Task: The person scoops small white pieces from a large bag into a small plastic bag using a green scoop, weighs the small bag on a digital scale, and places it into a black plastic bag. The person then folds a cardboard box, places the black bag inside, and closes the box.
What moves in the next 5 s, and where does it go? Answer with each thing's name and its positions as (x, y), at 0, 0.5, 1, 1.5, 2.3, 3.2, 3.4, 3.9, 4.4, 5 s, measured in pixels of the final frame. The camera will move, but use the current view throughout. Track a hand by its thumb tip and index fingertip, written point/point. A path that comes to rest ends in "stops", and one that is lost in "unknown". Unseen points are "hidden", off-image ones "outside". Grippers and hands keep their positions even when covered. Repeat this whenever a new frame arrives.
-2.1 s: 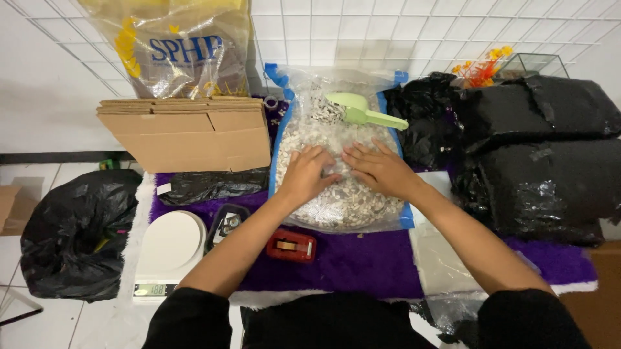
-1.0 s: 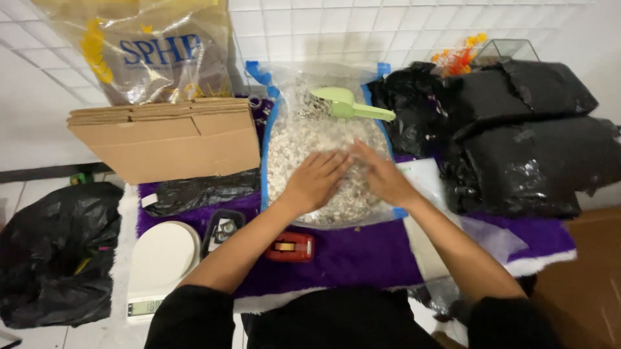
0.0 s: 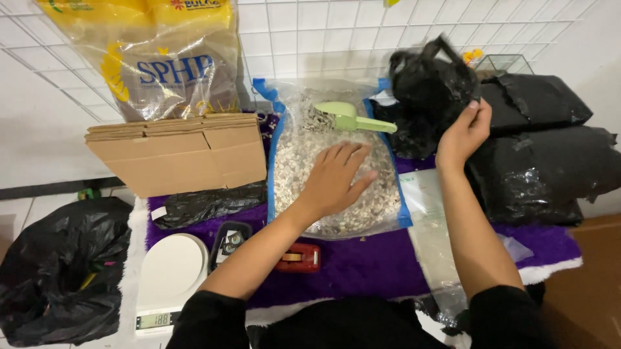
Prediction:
small black plastic bag: (435, 87) (338, 100) (324, 131) (318, 128) (316, 128) (317, 129) (317, 127) (318, 136) stops
small clear bag of white pieces: (337, 176) (337, 176) (337, 176) (337, 176) (337, 176) (337, 182) (338, 181) (334, 173) (323, 172) (326, 169)
left hand: (375, 177)/(370, 148) (345, 138)/(338, 140) (305, 149)/(315, 162) (294, 157)/(298, 173) (317, 171)/(317, 157) (317, 171)/(320, 158) (317, 170)/(320, 157) (318, 190)/(315, 180) (320, 194)/(315, 147) (325, 191)/(324, 182)
right hand: (480, 106)/(470, 102) (374, 141)/(366, 137) (351, 158)/(370, 122) (365, 155)/(364, 146) (363, 157)/(358, 143) (335, 198)/(339, 180) (339, 204)/(339, 185) (337, 185)/(340, 168) (326, 183)/(327, 165) (327, 179)/(325, 165)

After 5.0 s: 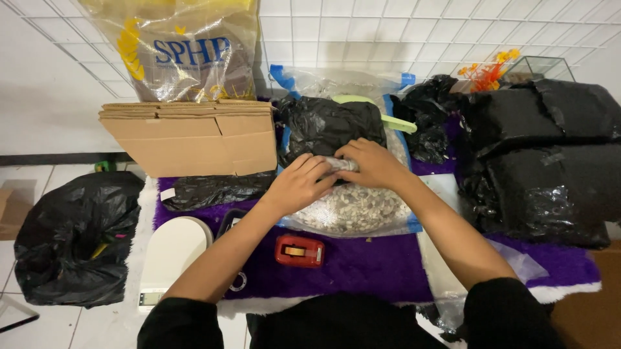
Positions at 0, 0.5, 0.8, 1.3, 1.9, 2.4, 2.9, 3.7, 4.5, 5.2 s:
small black plastic bag: (332, 130) (332, 132) (332, 130) (334, 135) (331, 139) (330, 137) (331, 141) (337, 139) (332, 143) (335, 148)
left hand: (336, 186)/(335, 177) (328, 172)/(330, 168) (339, 183)/(336, 174) (357, 205)/(370, 180) (352, 202)/(350, 172) (348, 177)/(347, 163) (348, 177)/(342, 156) (343, 166)/(344, 151) (342, 174)/(350, 159) (343, 179)/(346, 156)
right hand: (339, 174)/(338, 159) (345, 184)/(343, 164) (346, 172)/(343, 164) (353, 168)/(348, 168) (348, 166)/(347, 168) (346, 161)/(346, 165) (350, 156)/(345, 162) (347, 171)/(348, 162) (350, 168)/(347, 164) (348, 162)/(344, 159)

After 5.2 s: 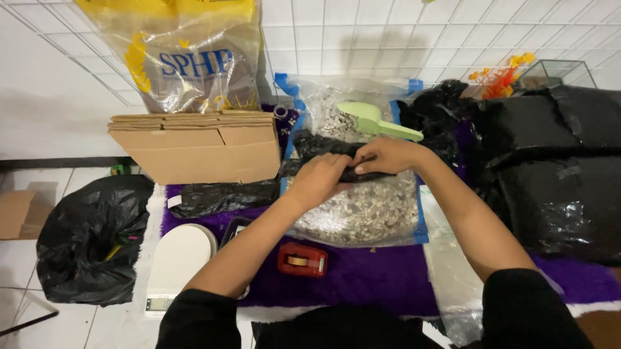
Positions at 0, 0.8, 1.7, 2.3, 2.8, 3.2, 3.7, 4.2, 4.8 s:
small black plastic bag: (340, 157) (356, 158) (344, 170) (349, 171) (342, 168) (333, 166) (337, 163) (348, 167) (354, 169)
left hand: (347, 188)/(351, 165) (348, 178)/(341, 172) (344, 188)/(345, 168) (346, 177)/(341, 171) (334, 161)/(326, 150) (315, 164)/(307, 159) (346, 187)/(336, 151) (349, 182)/(343, 160) (349, 186)/(348, 163)
right hand: (352, 172)/(349, 168) (354, 184)/(354, 170) (354, 177)/(350, 170) (352, 178)/(351, 166) (348, 170)/(349, 161) (343, 175)/(342, 161) (343, 174)/(345, 165) (355, 171)/(361, 162) (348, 171)/(358, 154)

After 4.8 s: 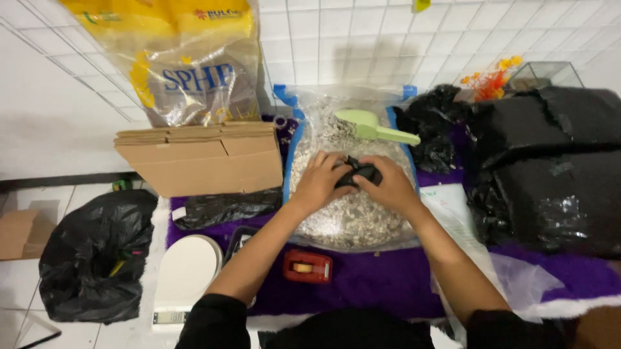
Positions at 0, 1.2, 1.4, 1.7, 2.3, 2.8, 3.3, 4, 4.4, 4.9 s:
small black plastic bag: (357, 174) (352, 181) (357, 182) (348, 188) (351, 185) (349, 184) (351, 184) (355, 185) (357, 186) (347, 183)
left hand: (353, 191)/(351, 169) (358, 196)/(351, 163) (356, 198)/(356, 172) (350, 203)/(352, 178) (348, 201)/(351, 170) (341, 199)/(339, 175) (342, 198)/(339, 177) (355, 202)/(354, 177) (355, 201)/(353, 176) (338, 199)/(334, 163)
right hand: (351, 176)/(360, 159) (352, 190)/(344, 166) (350, 190)/(344, 161) (351, 189)/(346, 167) (359, 197)/(357, 176) (358, 196)/(358, 175) (360, 196)/(358, 175) (358, 200)/(356, 175) (359, 201)/(359, 180) (348, 195)/(347, 169)

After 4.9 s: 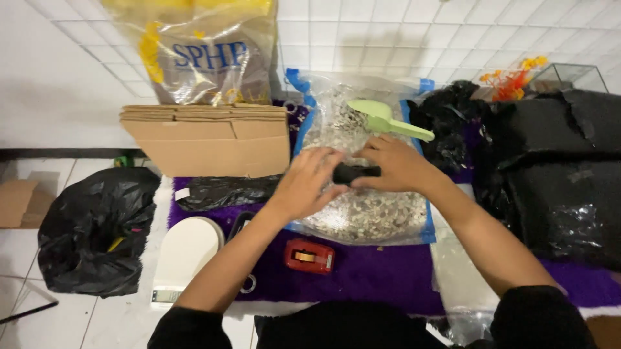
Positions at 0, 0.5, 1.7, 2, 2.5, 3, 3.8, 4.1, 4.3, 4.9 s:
brown cardboard box: (211, 148) (216, 147) (326, 137) (379, 164) (376, 162) (367, 162) (366, 158) (365, 162) (365, 163) (376, 165)
left hand: (346, 190)/(344, 152) (154, 141)/(116, 134) (282, 151)/(243, 114) (337, 193)/(301, 150) (343, 195)/(330, 151) (322, 190)/(334, 158) (324, 163)/(294, 118) (323, 164)/(302, 119) (329, 168)/(328, 143) (357, 180)/(355, 169)
right hand: (355, 186)/(357, 160) (283, 142)/(288, 134) (406, 144)/(402, 126) (457, 147)/(438, 151) (446, 136)/(456, 115) (437, 199)/(429, 152) (423, 156)/(466, 124) (430, 158)/(443, 122) (429, 161)/(413, 148) (406, 145)/(419, 138)

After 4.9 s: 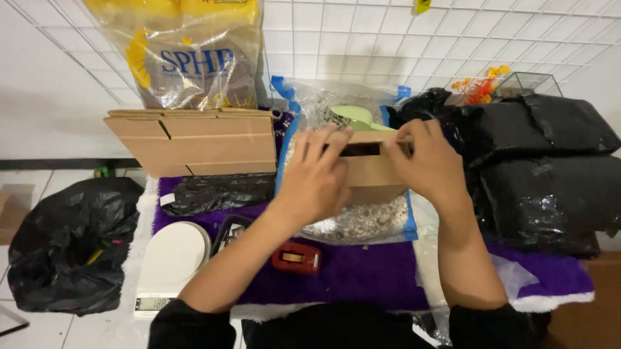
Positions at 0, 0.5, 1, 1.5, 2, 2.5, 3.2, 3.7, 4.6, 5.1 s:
brown cardboard box: (361, 167) (349, 163) (349, 163) (351, 165) (350, 163) (347, 164) (346, 165) (346, 164) (348, 162) (345, 157)
left hand: (343, 181)/(341, 171) (362, 169)/(364, 160) (373, 172)/(371, 149) (383, 162)/(365, 128) (383, 167)/(359, 149) (383, 168)/(380, 143) (372, 162)/(360, 133) (307, 163)/(329, 157) (310, 200)/(315, 170) (318, 183)/(297, 156)
right hand: (388, 148)/(400, 141) (380, 160)/(396, 100) (387, 140)/(403, 84) (403, 136)/(406, 112) (399, 141)/(397, 119) (398, 137)/(400, 121) (382, 148)/(379, 131) (386, 151)/(386, 146) (359, 153)/(396, 142) (355, 146)/(397, 111)

